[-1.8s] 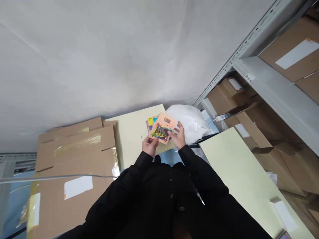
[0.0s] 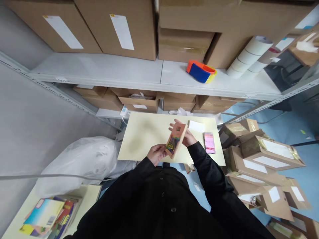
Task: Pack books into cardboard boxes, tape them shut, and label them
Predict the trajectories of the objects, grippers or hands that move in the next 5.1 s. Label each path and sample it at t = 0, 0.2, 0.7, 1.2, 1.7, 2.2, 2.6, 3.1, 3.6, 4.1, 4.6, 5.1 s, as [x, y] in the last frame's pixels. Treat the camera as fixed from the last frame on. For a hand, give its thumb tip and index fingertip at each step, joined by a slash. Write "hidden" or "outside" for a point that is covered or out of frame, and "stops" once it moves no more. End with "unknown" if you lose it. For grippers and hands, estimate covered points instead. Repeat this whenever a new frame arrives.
small pink picture book: [175, 139] [169, 136] [168, 139] [171, 142] [167, 138] [162, 138] [149, 132] [137, 122] stops
left hand: [167, 148]/[167, 147] [152, 141]/[165, 145] [159, 149]/[159, 147] [159, 152]/[157, 148] [150, 145]/[159, 144] [153, 145]/[153, 143] [142, 139]/[142, 138] [131, 130]/[134, 127] [132, 129]/[133, 125] [147, 120]/[146, 116] [203, 81]/[199, 81] [207, 73]/[202, 75]
right hand: [179, 133]/[175, 122] [177, 128]/[178, 124] [179, 129]/[177, 126] [183, 130]/[180, 126] [174, 131]/[176, 130] [170, 129]/[170, 127] [154, 141]/[154, 133] [142, 129]/[142, 124] [142, 127]/[145, 121] [169, 131]/[171, 128] [216, 72]/[217, 69] unknown

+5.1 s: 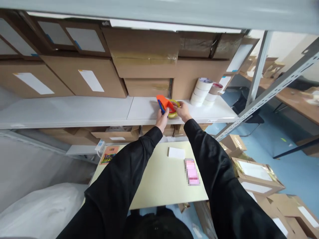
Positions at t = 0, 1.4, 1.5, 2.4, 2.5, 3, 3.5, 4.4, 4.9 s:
orange and blue tape dispenser: [167, 107] [171, 173] stops
left hand: [167, 107]/[167, 107] [167, 183]/[164, 175] [167, 182]/[163, 175] [122, 196]/[119, 193] [110, 204]/[107, 201] outside outside outside outside

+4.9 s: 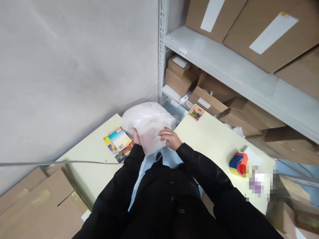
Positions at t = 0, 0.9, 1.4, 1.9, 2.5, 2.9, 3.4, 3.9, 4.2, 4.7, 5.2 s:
small pink picture book: [196, 113] [196, 113] [196, 113] [196, 113] [196, 113] [196, 113] [196, 113] [195, 113] [200, 111] [212, 150] [212, 151]
white foam wrapping sheet: [151, 137] [190, 139] [208, 140] [208, 143] [205, 142] [202, 141] stops
left hand: [138, 127]/[154, 127] [174, 130]/[170, 121] [189, 131]/[186, 129] [189, 134]/[186, 132] [190, 139]/[190, 131] [189, 148]/[191, 140] [191, 132]/[189, 127] [188, 117]/[189, 114] [191, 114]/[193, 110] [201, 152]/[203, 149] [204, 158]/[207, 150]
right hand: [166, 138]/[161, 143] [212, 141]/[209, 137] [225, 153]/[223, 151] [224, 154]/[224, 154] [212, 155]/[216, 149] [205, 156]/[209, 147] [207, 140]/[210, 135] [194, 118]/[195, 116] [202, 117]/[202, 115] [215, 156]/[213, 156] [211, 159]/[218, 157]

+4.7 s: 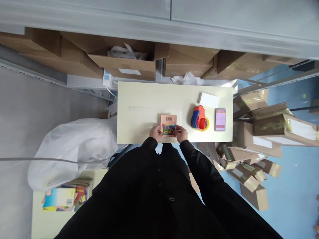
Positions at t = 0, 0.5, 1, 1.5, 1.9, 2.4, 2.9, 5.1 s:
small pink picture book: [168, 125] [171, 124] [170, 124] [174, 120] [166, 121] [167, 122] [168, 122] [145, 111]
white foam wrapping sheet: [154, 123] [156, 122] [155, 122] [160, 121] [162, 121] [163, 121] [163, 121] [144, 110]
left hand: [161, 132]/[163, 128] [168, 135]/[167, 125] [168, 135]/[168, 127] unknown
right hand: [175, 128]/[175, 127] [176, 129]/[182, 122] [175, 127]/[178, 126] [172, 129]/[175, 125] [170, 131]/[170, 124] [172, 127]/[176, 121] [173, 128]/[176, 122] [152, 122]/[154, 114]

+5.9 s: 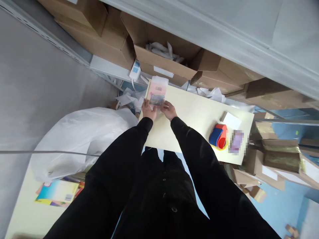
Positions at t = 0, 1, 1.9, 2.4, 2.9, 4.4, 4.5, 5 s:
left hand: [155, 107]/[149, 100] [154, 176]/[149, 168] unknown
right hand: [160, 108]/[162, 101] [172, 162]/[171, 155] outside outside outside unknown

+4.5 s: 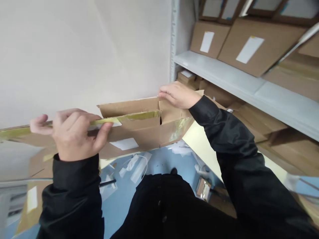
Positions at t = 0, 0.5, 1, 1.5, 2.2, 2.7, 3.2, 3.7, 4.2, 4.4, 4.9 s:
brown cardboard box with white labels: [132, 129] [179, 118] [205, 104] [210, 108] [211, 117] [211, 121] [208, 123] [206, 124] [205, 121] [206, 120] [209, 120]
left hand: [110, 126]/[100, 127] [176, 110]/[169, 108] unknown
right hand: [157, 96]/[160, 100] [215, 106]/[215, 108] [242, 99]/[242, 103] [243, 106]/[244, 110] [235, 115]/[236, 119] [233, 119]/[234, 122] [227, 122]/[228, 125] [227, 120]/[228, 123] [220, 131]/[238, 126] [211, 144]/[222, 140] [228, 146]/[227, 144]

